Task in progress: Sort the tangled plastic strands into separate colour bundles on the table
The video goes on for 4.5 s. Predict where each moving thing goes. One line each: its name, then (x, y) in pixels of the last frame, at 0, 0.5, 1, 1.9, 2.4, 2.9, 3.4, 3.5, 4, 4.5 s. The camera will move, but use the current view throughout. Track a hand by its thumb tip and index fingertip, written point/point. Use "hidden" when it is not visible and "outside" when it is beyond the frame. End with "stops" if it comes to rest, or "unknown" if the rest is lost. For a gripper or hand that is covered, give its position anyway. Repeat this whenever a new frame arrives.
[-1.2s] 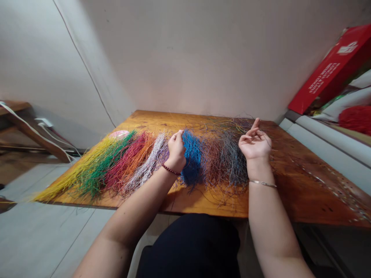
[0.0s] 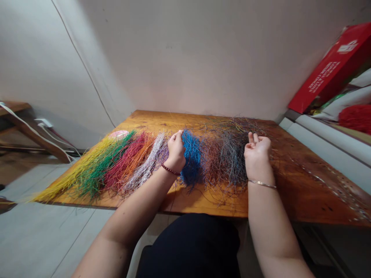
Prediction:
thin orange plastic strand: hidden hidden (206, 132) (212, 129) (213, 131) (212, 134) (212, 136) (213, 137) (215, 139) (218, 131)
left hand: (182, 130)/(182, 136) (182, 131)/(183, 135) (208, 140)/(206, 145) (210, 141)/(205, 148) (211, 143)/(201, 149) (211, 142)/(207, 148) (211, 146)/(208, 151) (211, 148)/(209, 152) (211, 149)/(208, 153) (212, 144)/(209, 149)
right hand: (258, 138)/(258, 134) (253, 137)/(255, 135) (209, 138)/(204, 137) (208, 137)/(206, 137) (210, 136)/(207, 135) (208, 138)/(206, 138) (214, 134)/(211, 134) (215, 133)/(212, 132) (216, 131)/(216, 132) (211, 136)/(212, 137)

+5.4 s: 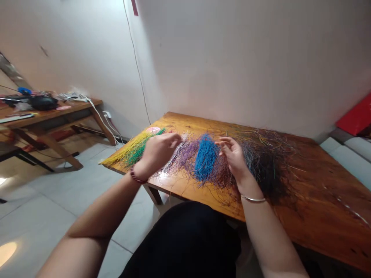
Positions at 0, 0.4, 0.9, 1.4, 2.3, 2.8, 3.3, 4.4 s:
left hand: (181, 143)/(181, 145) (133, 152)/(132, 151) (139, 152)/(138, 152) (144, 157)/(143, 157) (141, 162)/(141, 158) (146, 164)/(147, 162) (143, 165)/(144, 160) (162, 152)/(160, 155)
right hand: (224, 142)/(224, 140) (229, 141)/(235, 138) (235, 143)/(239, 141) (232, 146)/(234, 143) stops

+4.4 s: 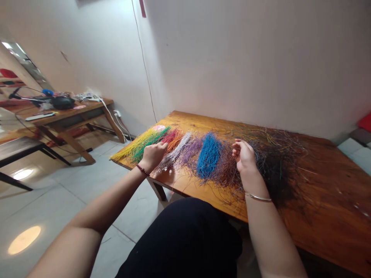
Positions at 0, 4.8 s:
left hand: (165, 148)/(163, 151) (191, 182)/(190, 180)

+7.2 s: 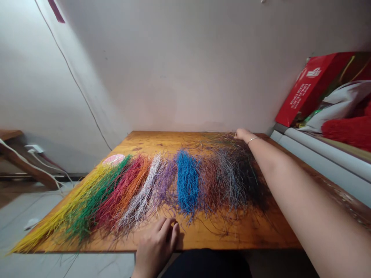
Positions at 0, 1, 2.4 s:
small bunch of mixed-colour strands: (233, 137) (246, 70) (195, 172)
left hand: (176, 228)/(176, 226) (174, 229)/(173, 230) (18, 268)/(79, 199)
right hand: (234, 137)/(237, 137) (248, 77)/(249, 77) (237, 180)/(196, 177)

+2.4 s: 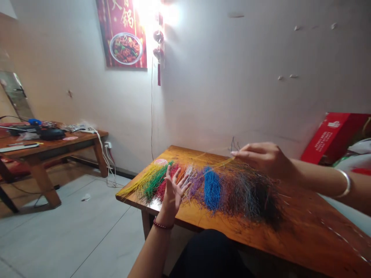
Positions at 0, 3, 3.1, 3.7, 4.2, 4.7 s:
small bunch of mixed-colour strands: (232, 155) outside (357, 189) (258, 166) (257, 167) (269, 172)
left hand: (168, 179)/(173, 168) (229, 187)/(227, 186) (231, 183)/(228, 183) (245, 196)/(247, 192) (249, 204)/(246, 210) (225, 177)/(227, 179)
right hand: (242, 159)/(233, 155) outside (349, 198)/(348, 196) (261, 169)/(261, 168) (256, 169)/(256, 169) (270, 174)/(269, 174)

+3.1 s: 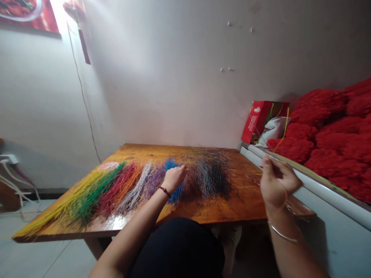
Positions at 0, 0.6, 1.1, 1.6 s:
small bunch of mixed-colour strands: (269, 153) (209, 149) (209, 151) (219, 153)
left hand: (189, 171)/(187, 172) (201, 181)/(203, 176) (204, 187)/(203, 193) (182, 167)/(185, 169)
right hand: (266, 161)/(265, 160) (211, 152)/(212, 151) (208, 153)/(209, 153) (219, 155)/(219, 155)

